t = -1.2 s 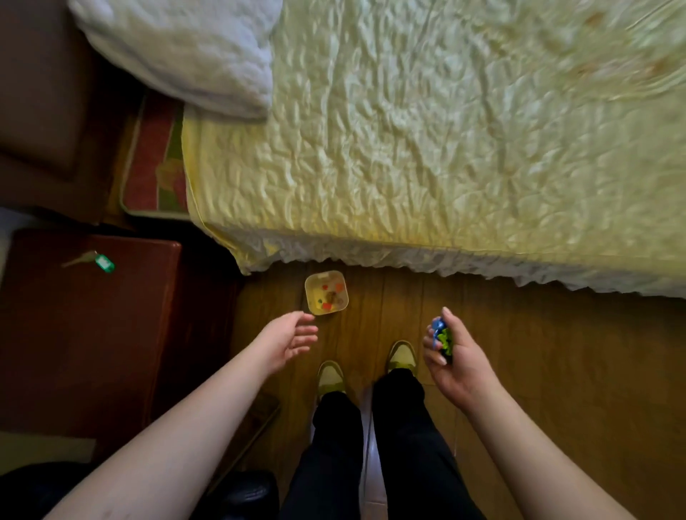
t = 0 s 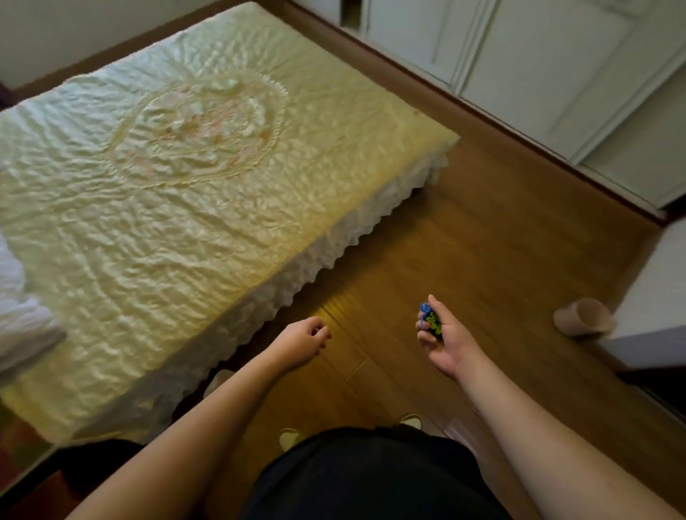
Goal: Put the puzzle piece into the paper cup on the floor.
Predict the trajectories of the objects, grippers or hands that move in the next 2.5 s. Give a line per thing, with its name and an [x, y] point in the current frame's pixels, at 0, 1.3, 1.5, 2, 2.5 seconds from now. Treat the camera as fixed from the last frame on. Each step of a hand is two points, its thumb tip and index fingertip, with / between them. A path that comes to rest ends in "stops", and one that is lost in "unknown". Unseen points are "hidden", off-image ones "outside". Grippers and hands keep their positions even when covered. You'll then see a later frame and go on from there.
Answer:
bunch of blue and green puzzle pieces: [431, 321] outside outside outside [653, 289]
left hand: [331, 327]/[333, 335] [628, 243]/[614, 251] [660, 225]/[643, 233] [670, 225]/[663, 229] [626, 252]/[627, 255]
right hand: [426, 297]/[421, 311] outside outside outside [654, 281]/[649, 282]

